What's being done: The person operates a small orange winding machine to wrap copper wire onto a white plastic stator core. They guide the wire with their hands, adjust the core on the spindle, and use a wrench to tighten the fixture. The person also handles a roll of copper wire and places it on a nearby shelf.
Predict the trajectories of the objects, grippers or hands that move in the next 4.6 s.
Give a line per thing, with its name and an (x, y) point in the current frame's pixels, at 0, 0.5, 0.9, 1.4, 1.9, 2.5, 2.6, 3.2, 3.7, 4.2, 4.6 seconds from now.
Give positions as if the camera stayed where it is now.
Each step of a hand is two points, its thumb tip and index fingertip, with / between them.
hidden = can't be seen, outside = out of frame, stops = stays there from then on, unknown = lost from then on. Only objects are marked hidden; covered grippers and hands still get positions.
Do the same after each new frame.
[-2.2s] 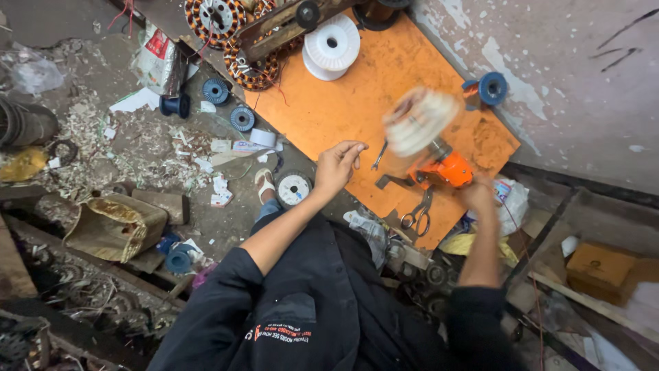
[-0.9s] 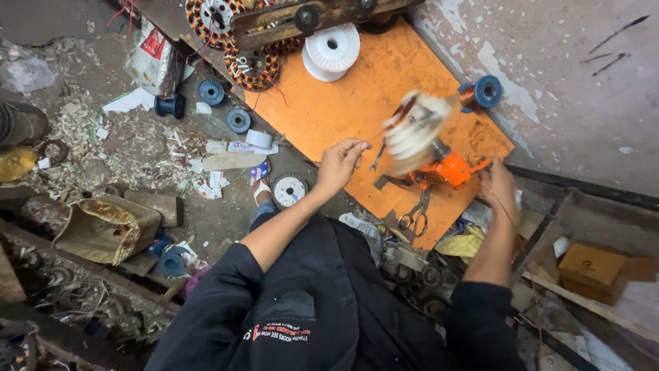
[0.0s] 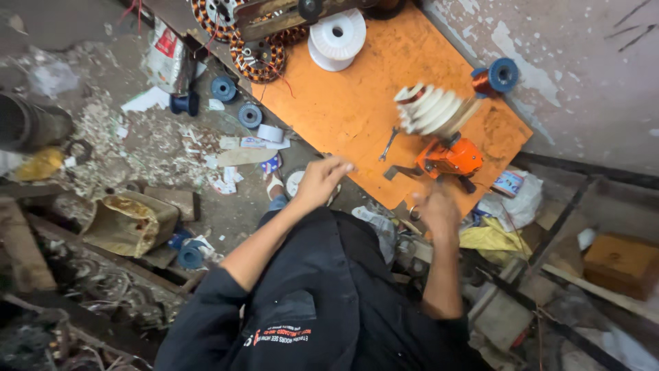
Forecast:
white stepped winding form with copper coil: (432, 110) (432, 110) (432, 110) (432, 110) (432, 110) (432, 110) (432, 110) (431, 110) (433, 115) (419, 116) (428, 104)
left hand: (348, 168)/(351, 170) (307, 178)/(324, 174) (284, 187)/(291, 177) (288, 187)/(291, 191) (288, 218)/(296, 222) (296, 185)/(304, 151) (350, 106)/(357, 110) (400, 116)/(395, 99) (391, 106)/(395, 108) (399, 101)/(401, 109) (388, 114)/(390, 117)
right hand: (411, 192)/(429, 178) (292, 222)/(282, 223) (297, 221)/(282, 220) (288, 225)/(278, 230) (308, 240)/(296, 202) (353, 184)/(339, 182) (311, 206)/(303, 211) (295, 216)/(292, 211) (532, 166)/(527, 169) (488, 154)/(481, 160) (462, 158)/(474, 151)

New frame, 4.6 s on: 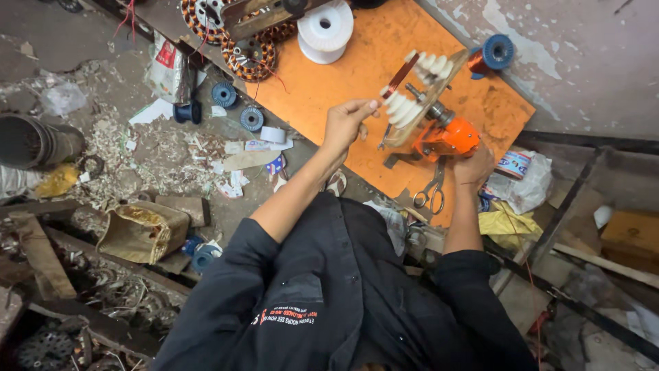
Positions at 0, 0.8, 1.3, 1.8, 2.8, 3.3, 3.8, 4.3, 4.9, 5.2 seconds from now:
white stepped winding form with copper coil: (419, 93) (428, 92) (422, 81) (407, 101) (421, 88) (410, 92) (427, 89) (419, 99) stops
left hand: (373, 103)/(377, 105) (379, 109)/(384, 112) (368, 111)/(373, 113) (376, 92)/(372, 87) (402, 97)/(399, 95) (400, 96)/(396, 84) (403, 95)/(402, 85) (396, 94)/(394, 88) (391, 93)/(390, 89) (391, 94)/(390, 90)
right hand: (458, 144)/(469, 136) (462, 157)/(461, 165) (401, 106)/(390, 87) (396, 83)/(391, 76) (428, 71)/(427, 63) (425, 84)/(426, 77) (542, 91)/(544, 86) (596, 185)/(594, 168) (526, 341)/(563, 234) (528, 322)/(550, 217)

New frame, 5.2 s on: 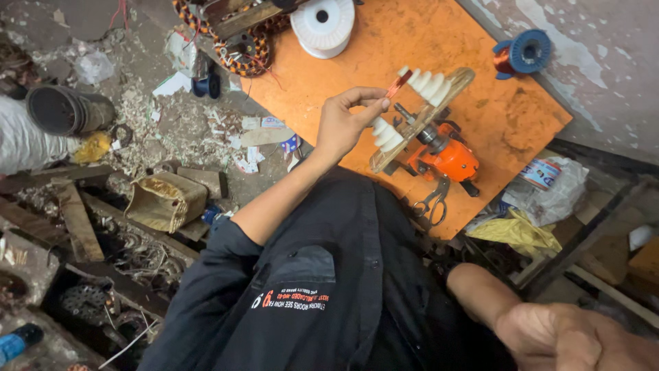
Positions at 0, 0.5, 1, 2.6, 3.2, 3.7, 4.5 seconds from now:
white stepped winding form with copper coil: (414, 112) (410, 111) (410, 107) (403, 110) (393, 98) (403, 96) (400, 109)
left hand: (384, 103)/(385, 97) (384, 102)/(385, 95) (385, 100)/(388, 93) (401, 93)/(406, 86) (391, 85)/(396, 81) (395, 87)/(399, 82) (398, 83)/(399, 80)
right hand: outside/(533, 304) outside/(520, 298) (443, 363)/(496, 313) outside outside outside (404, 83)/(389, 81)

